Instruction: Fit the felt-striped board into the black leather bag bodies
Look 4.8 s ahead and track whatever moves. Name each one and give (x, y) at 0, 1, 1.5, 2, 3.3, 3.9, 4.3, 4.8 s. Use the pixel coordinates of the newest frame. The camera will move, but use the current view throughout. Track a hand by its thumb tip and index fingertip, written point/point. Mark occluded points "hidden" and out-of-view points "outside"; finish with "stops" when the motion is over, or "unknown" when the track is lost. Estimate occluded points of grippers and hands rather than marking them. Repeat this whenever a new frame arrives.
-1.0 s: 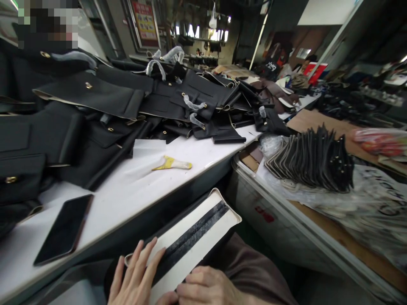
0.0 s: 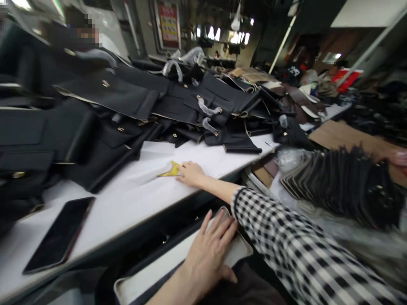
white board with black felt stripe: (175, 269) (187, 262) (186, 258) (186, 264) (188, 265) (188, 261) (189, 258) (190, 254)
black leather bag body: (162, 250) (181, 242) (182, 237) (180, 243) (179, 244) (182, 241) (181, 240) (182, 237)
yellow notched scraper tool: (174, 170) hidden hidden hidden (263, 271) (261, 269) (259, 268) (257, 267)
left hand: (242, 285)/(240, 226) (252, 284)/(247, 239) (248, 276)/(244, 237) (247, 282)/(246, 240) (245, 284)/(251, 252) (244, 282)/(250, 250) (242, 277)/(251, 248) (237, 263)/(250, 248)

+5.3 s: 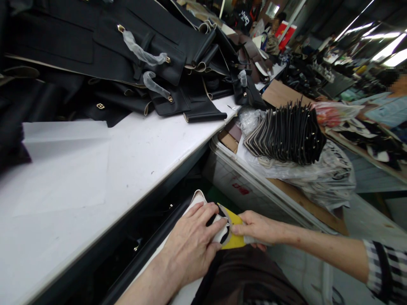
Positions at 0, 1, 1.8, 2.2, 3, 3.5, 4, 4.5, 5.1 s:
white board with black felt stripe: (162, 267) (164, 271) (174, 284) (176, 287) (179, 297) (155, 290) (174, 298) (146, 302) (179, 267)
black leather bag body: (145, 252) (145, 254) (142, 259) (140, 258) (137, 269) (131, 277) (139, 276) (124, 285) (153, 258)
yellow notched scraper tool: (237, 230) (236, 227) (238, 230) (237, 231) (232, 252) (238, 272) (236, 214) (214, 195) (214, 195)
left hand: (221, 245)/(230, 223) (224, 248)/(222, 215) (224, 253)/(222, 217) (222, 255)/(221, 217) (227, 234)/(222, 226) (233, 231)/(226, 218) (222, 231)/(228, 220) (224, 242)/(228, 225) (195, 205)/(197, 208)
right hand: (230, 230)/(235, 239) (231, 228)/(241, 232) (232, 230)/(245, 238) (231, 230)/(244, 240) (219, 239)/(231, 269) (234, 284)/(237, 296) (233, 218)/(226, 221) (211, 201)/(201, 200) (210, 199)/(201, 194)

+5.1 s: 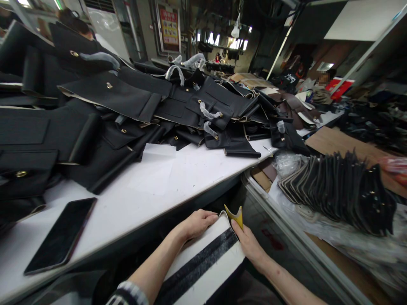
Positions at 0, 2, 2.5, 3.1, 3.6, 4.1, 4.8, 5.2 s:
white board with black felt stripe: (197, 267) hidden (204, 276) (205, 274) (206, 273) (205, 271) (200, 252) (202, 253)
black leather bag body: (181, 247) hidden (198, 242) (198, 245) (198, 247) (195, 245) (178, 241) (166, 229)
yellow notched scraper tool: (237, 219) (242, 227) (235, 212) (226, 206) (226, 207) (227, 211) stops
right hand: (233, 219)/(225, 215) (237, 222)/(244, 228) (223, 196)/(233, 207) (210, 201)/(222, 202) (210, 204)/(222, 204) (211, 203)/(223, 207) (216, 194)/(225, 205) (218, 194)/(226, 206)

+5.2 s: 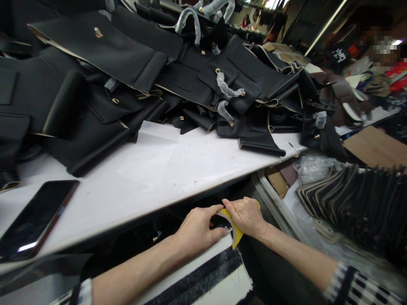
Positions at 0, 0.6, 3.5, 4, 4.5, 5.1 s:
white board with black felt stripe: (194, 280) (196, 280) hidden hidden (200, 285) (191, 288)
black leather bag body: (153, 237) (157, 236) hidden hidden (183, 254) (148, 254)
right hand: (225, 201)/(232, 214) (222, 204)/(228, 215) (217, 206)/(229, 212) (214, 212)/(226, 214) stops

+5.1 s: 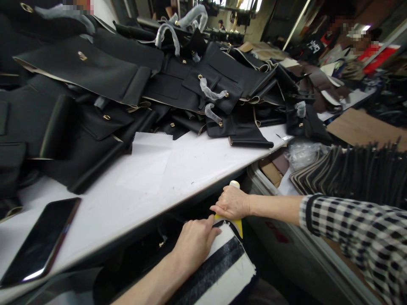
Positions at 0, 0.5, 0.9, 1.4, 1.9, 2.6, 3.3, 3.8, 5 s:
white board with black felt stripe: (198, 278) (201, 279) (201, 279) (190, 291) (185, 292) (191, 286) (192, 285) (192, 281) (209, 255)
black leather bag body: (156, 254) (157, 253) (156, 254) (148, 266) (171, 262) (172, 262) (186, 246) (188, 244) (189, 239)
yellow notched scraper tool: (233, 218) (235, 221) (236, 222) (238, 232) (240, 224) (243, 212) (239, 211) (235, 207) (217, 219)
left hand: (218, 230)/(215, 231) (217, 227)/(213, 236) (217, 226)/(214, 234) (219, 228)/(214, 238) (219, 223)/(223, 221) (223, 224)/(225, 227) (222, 223)/(221, 228) (221, 221)/(216, 227) (186, 241)/(185, 241)
right hand: (212, 209)/(225, 211) (213, 208)/(226, 212) (214, 208)/(227, 213) (218, 214)/(228, 221) (235, 204)/(232, 226) (238, 219)/(231, 199) (231, 223)/(225, 209) (229, 222)/(222, 209) (219, 236)/(218, 211)

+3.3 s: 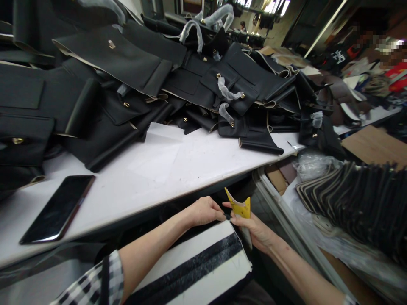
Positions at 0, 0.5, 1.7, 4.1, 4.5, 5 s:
white board with black felt stripe: (189, 271) (191, 268) (210, 245) (155, 302) outside (128, 292)
black leather bag body: (188, 235) (189, 234) (193, 228) (150, 255) (142, 257) (157, 243)
yellow notched scraper tool: (242, 210) (239, 205) (220, 214) (111, 272) (115, 269) (125, 264)
left hand: (224, 219)/(222, 224) (223, 217)/(218, 221) (191, 229)/(188, 229) (56, 303)/(86, 276) (91, 304)/(100, 295) (106, 295)/(116, 292)
right hand: (233, 220)/(228, 206) (231, 219)/(225, 206) (220, 230)/(222, 207) outside/(101, 270) (70, 302)/(105, 266) (86, 292)/(115, 263)

